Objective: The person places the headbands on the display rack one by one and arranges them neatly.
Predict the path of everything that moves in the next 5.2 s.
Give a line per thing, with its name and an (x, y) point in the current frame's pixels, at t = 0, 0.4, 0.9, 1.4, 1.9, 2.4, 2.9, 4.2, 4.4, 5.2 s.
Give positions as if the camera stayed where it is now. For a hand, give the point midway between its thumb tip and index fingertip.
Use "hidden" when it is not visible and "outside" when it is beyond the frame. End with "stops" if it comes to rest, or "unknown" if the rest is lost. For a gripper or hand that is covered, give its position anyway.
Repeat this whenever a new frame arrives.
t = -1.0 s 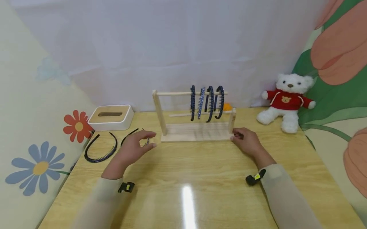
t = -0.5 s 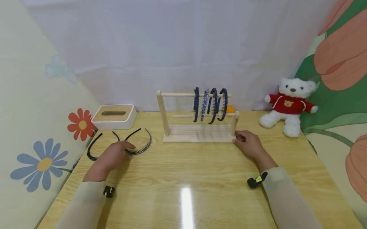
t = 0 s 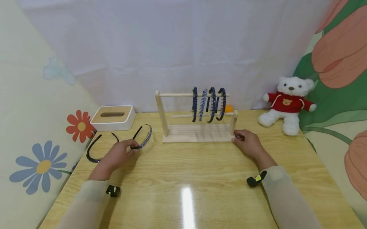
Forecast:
sparkly blue rhinestone headband: (145, 142) (132, 132) (128, 123) (123, 84) (149, 80) (162, 100) (169, 106) (184, 105) stops
left hand: (128, 147) (123, 127) (117, 117) (112, 85) (136, 79) (148, 97) (155, 103) (171, 102) stops

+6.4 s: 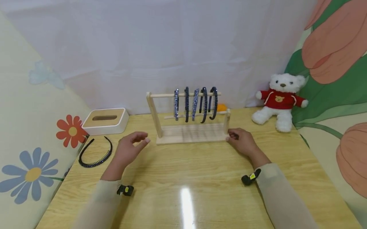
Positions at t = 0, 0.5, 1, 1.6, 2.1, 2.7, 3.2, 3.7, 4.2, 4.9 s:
black beaded toothed headband: (95, 164) (95, 164) (94, 165) (129, 147) (115, 146) (99, 102) (142, 87) (152, 102) (159, 108) (163, 105)
left hand: (137, 135) (90, 157) (83, 165) (118, 156) (110, 136) (100, 99) (132, 84) (140, 95) (147, 100) (151, 98)

